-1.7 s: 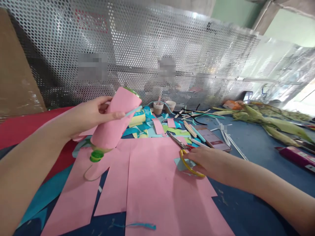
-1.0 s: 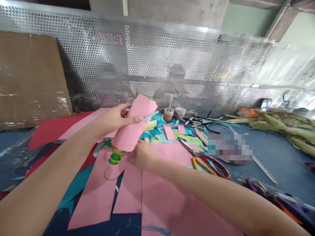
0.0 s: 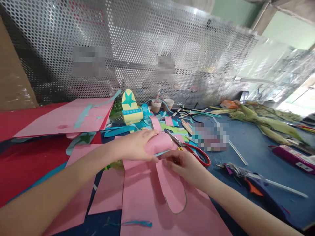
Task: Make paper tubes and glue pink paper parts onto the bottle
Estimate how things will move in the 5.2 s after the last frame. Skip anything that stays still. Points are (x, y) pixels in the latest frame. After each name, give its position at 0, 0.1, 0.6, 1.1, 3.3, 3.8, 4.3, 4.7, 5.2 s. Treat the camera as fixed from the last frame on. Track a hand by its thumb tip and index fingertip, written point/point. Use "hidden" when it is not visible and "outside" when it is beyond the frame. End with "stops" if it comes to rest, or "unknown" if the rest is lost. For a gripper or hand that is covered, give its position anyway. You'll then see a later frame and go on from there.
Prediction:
rounded pink paper wing: (171, 186) (170, 186) (169, 175) (177, 189) (172, 206) stops
blue hot glue gun: (253, 183) (253, 183) (253, 183) (253, 183) hidden (237, 187) (218, 182) (206, 185) (201, 183)
small light blue paper tube: (162, 153) (162, 154) (160, 153) (155, 166) (160, 164) stops
left hand: (161, 159)/(159, 135) (161, 159)/(159, 135) (158, 158)/(158, 134) (157, 167)/(159, 141) (148, 167)/(152, 135) unknown
right hand: (165, 163)/(159, 163) (164, 164)/(159, 163) (168, 156)/(168, 157) (172, 165)/(164, 168) unknown

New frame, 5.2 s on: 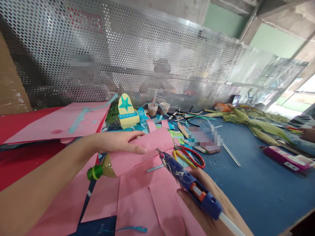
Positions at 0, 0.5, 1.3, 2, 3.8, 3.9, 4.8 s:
green bottle wrapped in pink paper: (137, 151) (136, 151) (137, 152) (137, 153) (129, 151) stops
blue hot glue gun: (191, 185) (197, 179) (195, 183) (188, 188) (244, 173) (242, 173) (229, 177)
left hand: (147, 150)/(147, 136) (148, 150)/(147, 136) (149, 151)/(147, 137) (149, 153)/(148, 139) (140, 150)/(139, 135) (139, 152)/(140, 134) (140, 151)/(140, 140)
right hand: (185, 188)/(182, 179) (187, 180)/(189, 181) (190, 184)/(189, 184) (185, 195)/(188, 189) (243, 168)/(240, 178) (240, 167)/(246, 183) (169, 195)/(156, 179)

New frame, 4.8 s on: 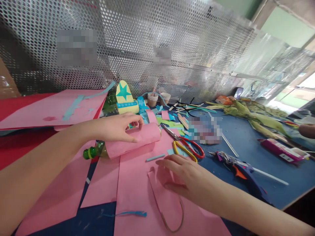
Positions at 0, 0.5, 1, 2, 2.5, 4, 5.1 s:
rounded pink paper wing: (166, 199) (170, 195) (163, 175) (159, 168) (161, 165) (152, 150) (152, 150)
left hand: (139, 140)/(139, 130) (140, 139)/(140, 133) (139, 139)/(140, 133) (145, 146)/(144, 146) (136, 143)/(143, 147) (146, 138)/(143, 129) (143, 137)/(143, 130)
right hand: (167, 183)/(156, 168) (166, 167)/(162, 169) (158, 153)/(156, 155) (157, 150)/(156, 151) (160, 149)/(158, 149) (151, 136)/(151, 139) (158, 134)/(158, 135)

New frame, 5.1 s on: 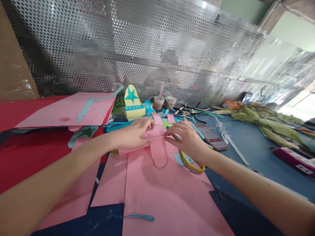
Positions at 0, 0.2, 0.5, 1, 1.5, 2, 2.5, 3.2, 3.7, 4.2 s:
rounded pink paper wing: (159, 153) (159, 152) (159, 152) (159, 149) (159, 149) (160, 149) (161, 144) (160, 143) (162, 144) (160, 139)
left hand: (151, 139)/(151, 132) (152, 140)/(152, 132) (152, 138)/(151, 131) (151, 137)/(152, 129) (150, 139)/(155, 133) (147, 138)/(154, 136) (148, 137)/(154, 134) (147, 137)/(153, 134) (145, 137)/(157, 133) (146, 135)/(153, 133)
right hand: (165, 137)/(166, 138) (165, 137)/(165, 138) (164, 136)/(163, 137) (163, 133)/(164, 133) (168, 136)/(163, 134) (167, 134)/(163, 136) (167, 132)/(164, 135) (168, 134)/(161, 129) (167, 132)/(161, 129) (166, 134)/(155, 126)

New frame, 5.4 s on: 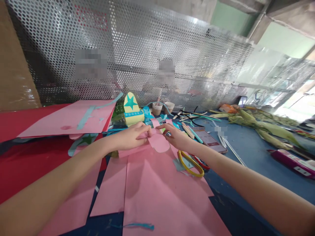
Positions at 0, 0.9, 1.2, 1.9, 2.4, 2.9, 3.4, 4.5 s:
green bottle wrapped in pink paper: (138, 142) (139, 140) (139, 140) (138, 141) (138, 142) (138, 139) (156, 125) (157, 136)
rounded pink paper wing: (159, 143) (156, 131) (156, 130) (158, 137) (159, 141) (155, 129) (183, 120) (182, 134)
left hand: (148, 140)/(150, 139) (151, 136)/(151, 134) (151, 137)/(151, 135) (147, 138)/(152, 138) (146, 139)/(152, 138) (139, 148)/(140, 125) (144, 121)/(163, 115) (139, 130)/(148, 116)
right hand: (162, 136)/(156, 130) (160, 138)/(160, 134) (159, 138)/(162, 136) (162, 137)/(157, 137) (162, 137)/(155, 136) (169, 141)/(166, 134) (179, 179)/(175, 183) (188, 138)/(176, 149)

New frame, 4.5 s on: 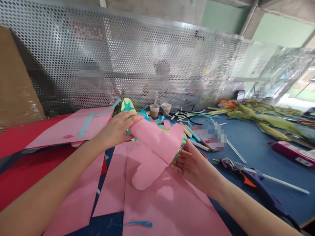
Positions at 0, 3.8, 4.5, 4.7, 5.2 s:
green bottle wrapped in pink paper: (153, 138) (135, 137) (142, 133) stops
rounded pink paper wing: (176, 134) (148, 124) (157, 118) (159, 118) (161, 117)
left hand: (136, 134)/(143, 120) (117, 147)/(128, 136) (120, 149)/(133, 127) (120, 149)/(133, 127) (122, 148)/(136, 128)
right hand: (181, 138)/(170, 149) (156, 171)/(174, 183) (163, 141)/(159, 136) (164, 140)/(163, 134) (166, 139)/(166, 133)

